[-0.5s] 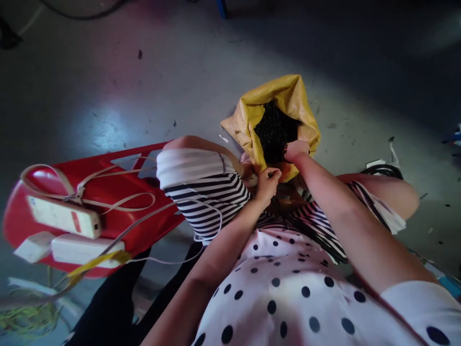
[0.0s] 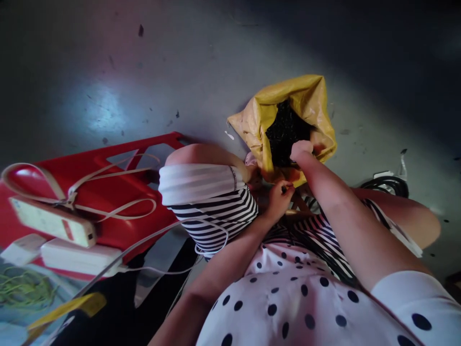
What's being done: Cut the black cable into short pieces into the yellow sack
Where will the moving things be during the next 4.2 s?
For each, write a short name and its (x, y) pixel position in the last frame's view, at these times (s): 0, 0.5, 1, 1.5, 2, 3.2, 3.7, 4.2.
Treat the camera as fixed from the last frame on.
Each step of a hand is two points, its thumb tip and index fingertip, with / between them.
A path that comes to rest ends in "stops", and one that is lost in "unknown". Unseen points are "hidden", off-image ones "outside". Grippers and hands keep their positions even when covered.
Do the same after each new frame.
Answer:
scissors: hidden (304, 157) (305, 201) (308, 201) (307, 201) (290, 190) hidden hidden
black cable bundle: (310, 240) (286, 223) (290, 224) (289, 227) (289, 225) (281, 218) (281, 217) (287, 225)
left hand: (292, 187)/(293, 188) (286, 171)/(288, 180) (299, 175)/(294, 184) (298, 183)/(297, 189) (298, 182)/(296, 188) (298, 179)/(293, 192) (299, 181)/(291, 193) (284, 174)/(285, 184)
right hand: (294, 157)/(297, 152) (293, 163)/(304, 172) (293, 203)/(303, 209) (295, 205)/(303, 207) (295, 205)/(303, 206) (281, 171)/(283, 182) unknown

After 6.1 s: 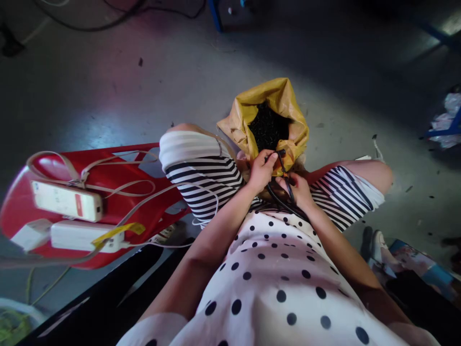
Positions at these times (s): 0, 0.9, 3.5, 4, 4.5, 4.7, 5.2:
scissors: hidden (286, 173) (280, 150) (283, 154) (287, 159) (285, 169) (294, 171)
black cable bundle: (275, 196) (276, 197) (280, 209) (285, 213) (279, 197) stops
left hand: (280, 150)/(275, 157) (280, 152)/(276, 155) (282, 164)/(278, 177) (283, 168)/(282, 179) (273, 145)/(276, 156) (277, 145)/(276, 156) (281, 153)/(278, 157)

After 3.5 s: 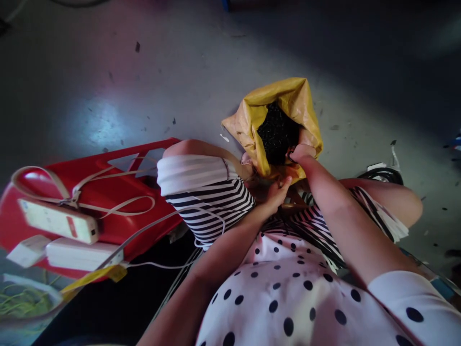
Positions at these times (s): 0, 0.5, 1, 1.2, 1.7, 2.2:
scissors: (289, 155) (293, 162) (299, 174) (296, 186) (307, 190) (305, 191)
black cable bundle: (287, 225) (292, 230) (287, 215) (286, 214) (287, 217) (285, 219)
left hand: (292, 175)/(287, 189) (292, 179)/(290, 191) (285, 158)/(287, 167) (290, 159)/(287, 170) (293, 168)/(289, 172) (294, 175)/(291, 178)

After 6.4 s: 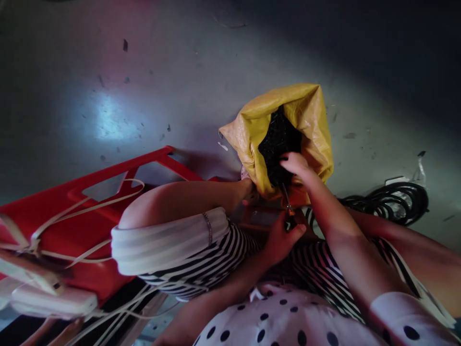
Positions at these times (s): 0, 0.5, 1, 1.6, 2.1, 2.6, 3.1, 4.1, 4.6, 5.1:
scissors: (290, 211) (287, 211) (286, 202) (289, 200) (292, 197) (303, 218) (316, 240) (313, 241) stops
black cable bundle: (288, 271) (285, 270) (290, 260) (290, 256) (289, 255) (287, 249) (285, 248) (288, 252) stops
left hand: (303, 225)/(297, 218) (303, 225)/(295, 219) (296, 207)/(296, 202) (296, 203)/(301, 205) (303, 204)/(299, 202) (298, 204)/(290, 200) (301, 205)/(299, 191) (296, 210)/(289, 208) (296, 211)/(293, 209) (295, 209)/(293, 207)

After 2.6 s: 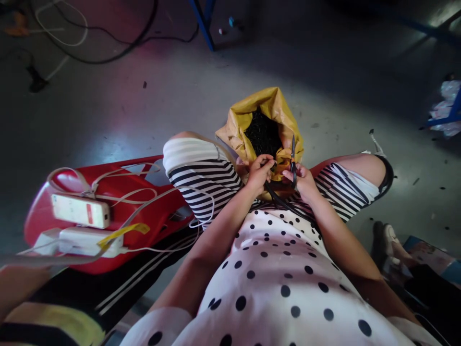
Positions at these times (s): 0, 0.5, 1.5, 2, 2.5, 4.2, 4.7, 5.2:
scissors: (281, 166) (292, 179) (290, 180) (289, 177) (288, 177) (277, 170) (278, 172) (281, 175)
left hand: (276, 158)/(271, 158) (277, 157)/(276, 152) (275, 164)/(270, 161) (275, 164)/(272, 161) (275, 162)/(272, 160) (273, 169)/(271, 169) (275, 165)/(271, 173) (267, 152)/(270, 162)

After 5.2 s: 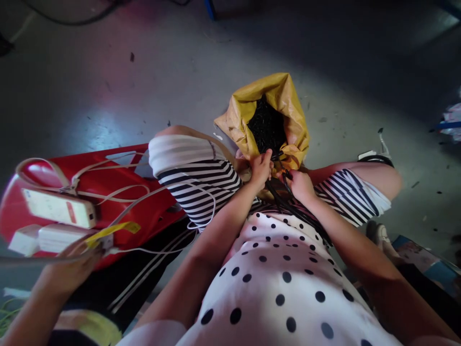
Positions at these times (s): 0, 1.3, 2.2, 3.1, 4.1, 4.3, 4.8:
scissors: (284, 174) (280, 155) hidden (287, 152) (289, 172) (287, 170) (285, 167)
black cable bundle: (277, 197) (283, 208) (276, 199) stops
left hand: (272, 149)/(274, 160) (278, 170)/(280, 172) (279, 164)/(277, 169) (271, 154)/(272, 159) (273, 152)/(270, 149) (273, 153)/(272, 148) (273, 155)/(274, 151)
right hand: (276, 175)/(284, 180) (276, 160)/(281, 154) unknown

